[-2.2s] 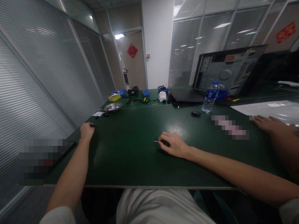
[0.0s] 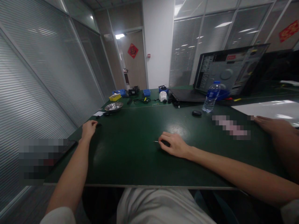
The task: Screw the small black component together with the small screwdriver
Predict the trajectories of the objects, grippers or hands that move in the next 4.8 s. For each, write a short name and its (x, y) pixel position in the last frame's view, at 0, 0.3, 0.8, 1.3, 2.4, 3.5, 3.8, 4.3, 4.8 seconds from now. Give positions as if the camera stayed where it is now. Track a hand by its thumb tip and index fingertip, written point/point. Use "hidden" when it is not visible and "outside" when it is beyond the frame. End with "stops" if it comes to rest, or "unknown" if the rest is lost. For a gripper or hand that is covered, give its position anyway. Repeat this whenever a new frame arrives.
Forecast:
small black component: (99, 125) (99, 125) (99, 124) (147, 135) (156, 146) (157, 144) (157, 146) (156, 141) (153, 139)
left hand: (96, 124)/(98, 123) (97, 124)/(98, 123) (99, 124)/(99, 123) (146, 135)/(147, 133) (155, 148)/(157, 146) (156, 146)/(157, 143) (158, 148)/(159, 146) (155, 142)/(156, 141) (153, 140)/(155, 139)

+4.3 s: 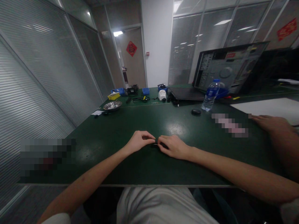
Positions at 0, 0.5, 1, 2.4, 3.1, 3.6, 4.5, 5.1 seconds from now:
left hand: (155, 141)/(156, 140) (152, 139)/(155, 138) (155, 143)/(155, 141) (88, 126)/(88, 126) (88, 127)/(88, 126) (92, 126)/(93, 125) (150, 137)/(152, 138) (153, 144)/(155, 141)
right hand: (160, 146)/(160, 146) (160, 145)/(160, 144) (161, 140)/(161, 141) (161, 142)/(161, 142) stops

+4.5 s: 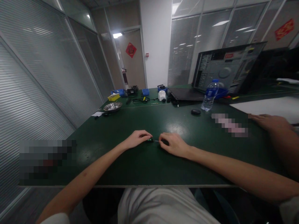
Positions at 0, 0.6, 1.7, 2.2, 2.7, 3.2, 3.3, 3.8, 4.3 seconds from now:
small black component: (150, 139) (154, 143) (155, 144) (152, 137) (153, 142) (150, 137) (144, 133) (91, 126) hidden
left hand: (150, 138)/(152, 138) (153, 144)/(155, 141) (156, 144)/(157, 144) (152, 137)/(154, 137) (151, 143)/(157, 141) (149, 139)/(152, 136) (143, 134)/(146, 131) (91, 127)/(91, 126) (88, 127)/(88, 128)

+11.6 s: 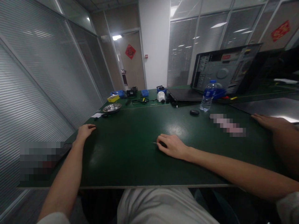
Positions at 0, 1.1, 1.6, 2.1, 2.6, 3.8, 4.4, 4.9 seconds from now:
small black component: (95, 128) hidden hidden hidden hidden (151, 142) (152, 144) (154, 145)
left hand: (95, 128)/(96, 127) (91, 127)/(91, 126) (92, 127)/(92, 128) (92, 128)/(93, 128) (97, 128)/(97, 128) (151, 143)/(152, 141) (151, 145)/(153, 143) (155, 146)/(155, 144)

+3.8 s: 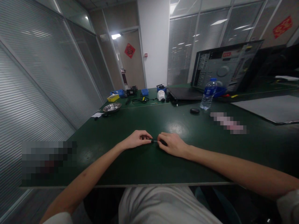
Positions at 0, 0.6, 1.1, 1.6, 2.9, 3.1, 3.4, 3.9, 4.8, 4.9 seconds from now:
small black component: (152, 141) (153, 142) (155, 143) (153, 141) (154, 140) (146, 134) (119, 125) hidden hidden hidden
left hand: (151, 142)/(153, 140) (152, 144)/(154, 142) (155, 145)/(156, 143) (152, 140)/(153, 141) (153, 142)/(155, 140) (145, 135)/(148, 133) (118, 126)/(120, 124) unknown

